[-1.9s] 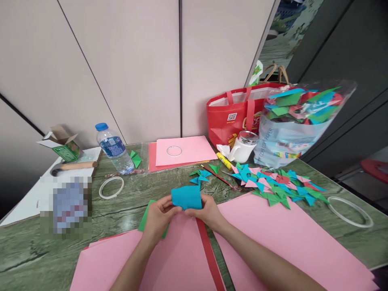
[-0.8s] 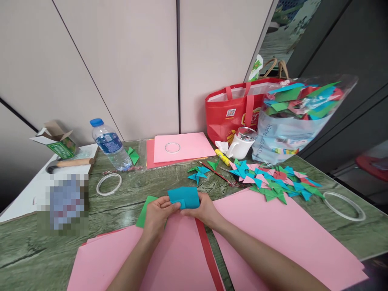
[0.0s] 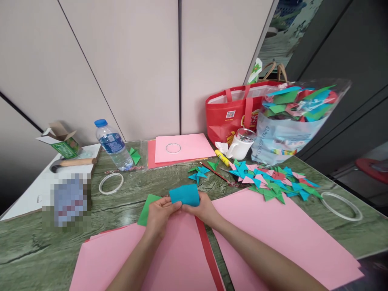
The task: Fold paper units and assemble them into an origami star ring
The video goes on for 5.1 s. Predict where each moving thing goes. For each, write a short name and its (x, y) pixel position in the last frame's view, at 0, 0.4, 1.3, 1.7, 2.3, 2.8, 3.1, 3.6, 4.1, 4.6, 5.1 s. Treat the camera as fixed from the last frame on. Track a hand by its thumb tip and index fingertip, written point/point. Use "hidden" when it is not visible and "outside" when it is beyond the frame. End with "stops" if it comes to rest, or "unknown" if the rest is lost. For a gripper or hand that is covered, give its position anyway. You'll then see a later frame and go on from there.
blue origami paper: (185, 196) (184, 195) (185, 196) (186, 193) (177, 189) (183, 188) stops
left hand: (183, 202)/(180, 200) (182, 201)/(177, 200) (180, 199)/(176, 187) (184, 202)/(185, 194) (171, 193)/(172, 188) (177, 196)/(179, 188) (183, 200)/(181, 189) (186, 201)/(182, 190) (186, 202)/(184, 195) stops
right hand: (181, 206)/(181, 200) (185, 207)/(183, 201) (183, 202)/(183, 199) (187, 195)/(194, 184) (187, 201)/(180, 195) (184, 203)/(187, 201) (186, 198)/(192, 195) (187, 198)/(189, 197) (187, 198)/(186, 197) (185, 201)/(190, 192) (185, 201)/(189, 199)

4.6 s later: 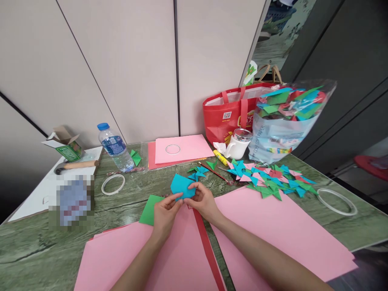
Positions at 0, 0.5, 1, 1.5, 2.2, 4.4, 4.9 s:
blue origami paper: (183, 187) (182, 186) (182, 186) (181, 186) (184, 191) (177, 192) (178, 190)
left hand: (185, 200)/(183, 194) (183, 200)/(182, 194) (184, 199)/(183, 193) (182, 198)/(180, 192) (175, 194)/(171, 181) (171, 193)/(172, 186) (174, 194)/(174, 185)
right hand: (185, 199)/(190, 190) (185, 199)/(188, 197) (187, 197)/(195, 191) (192, 192)/(196, 186) (189, 195)/(185, 193) (189, 205)/(186, 199) (186, 205)/(180, 196)

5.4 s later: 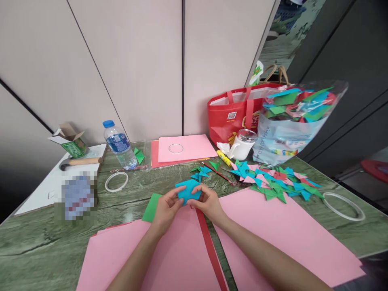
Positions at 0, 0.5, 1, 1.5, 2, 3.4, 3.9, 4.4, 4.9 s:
left hand: (187, 199)/(187, 187) (191, 203)/(189, 188) (192, 204)/(190, 189) (191, 202)/(189, 188) (190, 202)/(189, 193) (181, 194)/(176, 180) (180, 196)/(181, 186) (183, 198)/(182, 187) (183, 195)/(183, 188)
right hand: (187, 202)/(193, 196) (189, 199)/(197, 195) (188, 199)/(196, 195) (190, 196)/(194, 193) (188, 200)/(192, 196) (194, 192)/(189, 187) (189, 205)/(186, 195) (186, 211)/(185, 199) (188, 202)/(192, 199)

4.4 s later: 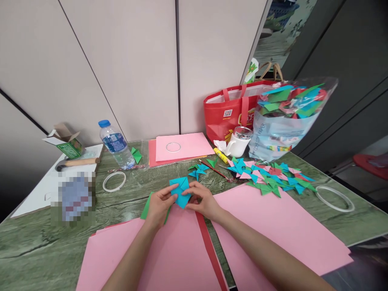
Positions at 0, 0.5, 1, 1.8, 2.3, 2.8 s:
right hand: (184, 208)/(183, 196) (185, 199)/(189, 196) (187, 196)/(192, 194) (188, 195)/(193, 194) (186, 197)/(191, 195) (189, 196)/(189, 192)

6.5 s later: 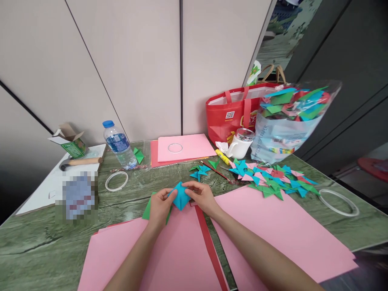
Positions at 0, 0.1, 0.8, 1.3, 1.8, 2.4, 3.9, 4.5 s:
blue origami paper: (181, 196) (180, 195) (181, 200) (183, 196) (183, 197) (184, 188) (181, 183) (182, 184)
left hand: (180, 190)/(180, 191) (180, 190)/(180, 191) (179, 190)/(181, 191) (184, 197)/(186, 187) (179, 190)/(182, 191) (182, 192)/(182, 185) (182, 193)/(181, 193) (182, 191)/(171, 183)
right hand: (186, 190)/(182, 186) (186, 190)/(182, 186) (185, 193)/(180, 190) (188, 189)/(181, 186) (187, 191)/(185, 187) (191, 186)/(187, 185) (186, 190)/(188, 192) (186, 191)/(192, 181)

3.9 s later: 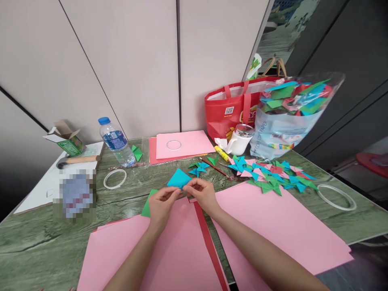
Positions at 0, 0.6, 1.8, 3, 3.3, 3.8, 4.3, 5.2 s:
blue origami paper: (179, 180) (181, 182) (179, 185) (178, 188) (177, 186) (178, 183) (179, 183) (181, 188)
left hand: (181, 190)/(179, 191) (180, 189)/(169, 180) (180, 191)/(175, 185) (181, 193)/(177, 194) (180, 191)/(177, 192) (177, 187)/(174, 182) (176, 186)/(175, 183) (181, 190)/(181, 189)
right hand: (184, 187)/(186, 190) (184, 188)/(191, 178) (181, 194)/(183, 184) (178, 200)/(183, 193) (178, 194)/(181, 184) (183, 188)/(184, 182) (184, 188)/(184, 183) (185, 188)/(187, 182)

